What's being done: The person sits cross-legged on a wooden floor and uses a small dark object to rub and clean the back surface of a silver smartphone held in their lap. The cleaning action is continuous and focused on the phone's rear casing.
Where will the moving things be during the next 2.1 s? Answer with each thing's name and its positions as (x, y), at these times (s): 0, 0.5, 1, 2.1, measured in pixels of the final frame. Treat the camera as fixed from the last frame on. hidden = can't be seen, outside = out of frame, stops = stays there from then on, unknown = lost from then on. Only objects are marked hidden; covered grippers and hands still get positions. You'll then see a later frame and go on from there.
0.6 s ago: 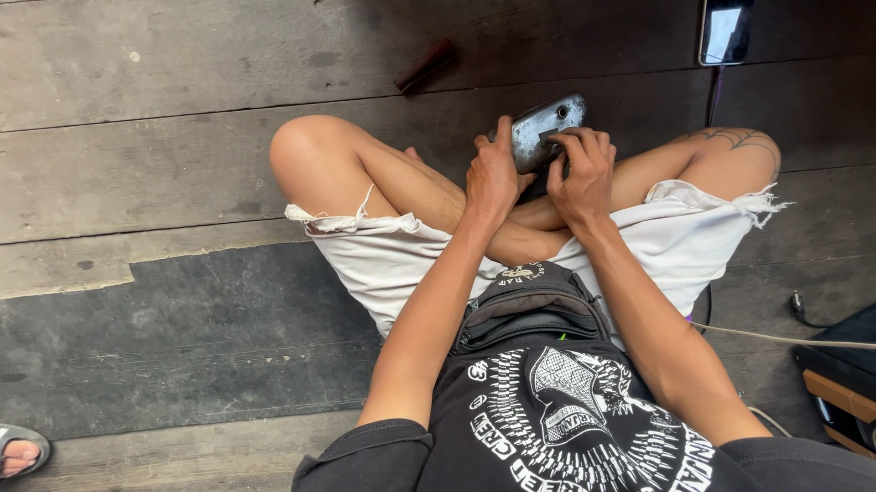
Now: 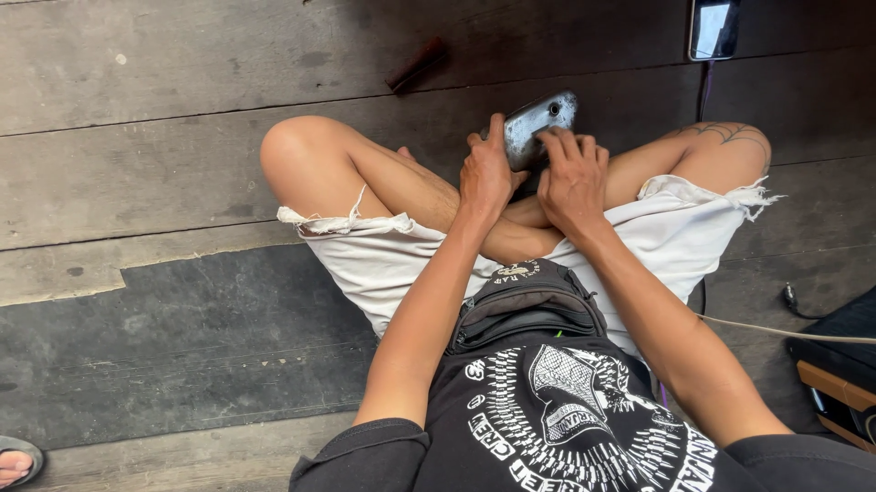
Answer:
small dark scrubbing pad: (542, 137) (539, 138) (538, 138) (560, 128)

